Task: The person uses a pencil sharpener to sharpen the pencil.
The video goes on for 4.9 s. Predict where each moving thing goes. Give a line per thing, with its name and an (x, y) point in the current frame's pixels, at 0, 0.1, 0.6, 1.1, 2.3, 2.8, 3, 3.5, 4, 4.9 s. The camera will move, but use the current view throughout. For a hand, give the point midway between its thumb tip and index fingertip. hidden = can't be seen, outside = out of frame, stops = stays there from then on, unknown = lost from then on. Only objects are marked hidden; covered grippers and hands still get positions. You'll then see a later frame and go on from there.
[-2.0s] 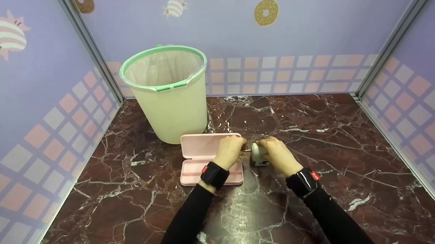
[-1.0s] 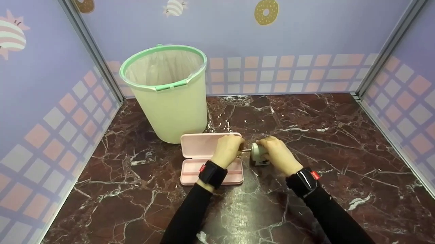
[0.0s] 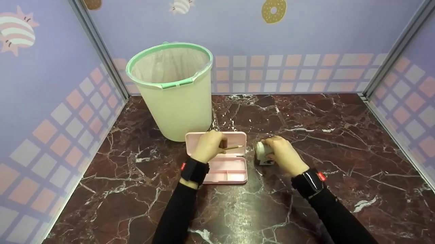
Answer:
short wooden pencil: (226, 149) (227, 148) (229, 147) (229, 147) (212, 160) (211, 165) (211, 166) (210, 166) (204, 166) hidden
pink hinged pencil case: (216, 158) (216, 158) (216, 158) (216, 158) (216, 158) (216, 158) (216, 158) (216, 158) (210, 157) (206, 157)
left hand: (223, 148) (224, 148) (227, 148) (226, 148) (205, 159) (204, 162) (205, 164) (203, 164) (197, 163) (218, 153)
right hand: (263, 148) (263, 148) (263, 147) (262, 148) (257, 147) (248, 168) (248, 173) (245, 174) (236, 174) (249, 150)

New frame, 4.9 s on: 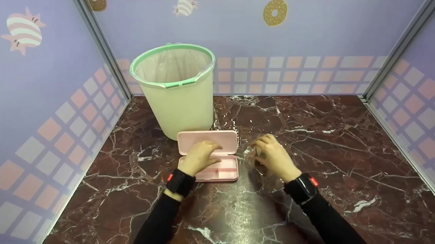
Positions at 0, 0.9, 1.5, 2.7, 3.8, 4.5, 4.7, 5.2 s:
left hand: (219, 152) (236, 157) (253, 151) (256, 150) (253, 149) (256, 152) (255, 151) (253, 148)
right hand: (250, 150) (262, 147) (259, 144) (263, 139) (259, 150) (256, 145) (257, 143) (261, 147)

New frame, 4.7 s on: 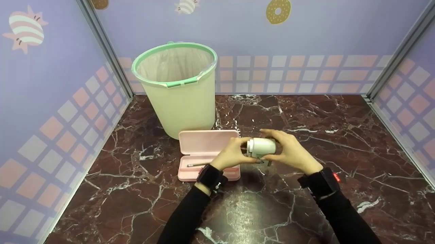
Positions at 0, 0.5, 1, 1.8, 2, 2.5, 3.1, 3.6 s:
pale green crank pencil sharpener: (261, 148) (260, 147) (259, 148) (258, 148) (251, 144) (250, 144) (252, 146) (254, 148)
clear plastic shavings drawer: hidden hidden hidden hidden (271, 149) (277, 142) (270, 114) (241, 78)
left hand: (257, 150) (255, 148) (255, 150) (252, 149) (246, 146) (245, 146) (247, 148) (249, 150)
right hand: (260, 143) (263, 146) (263, 150) (264, 149) (272, 147) (278, 141) (272, 111) (246, 75)

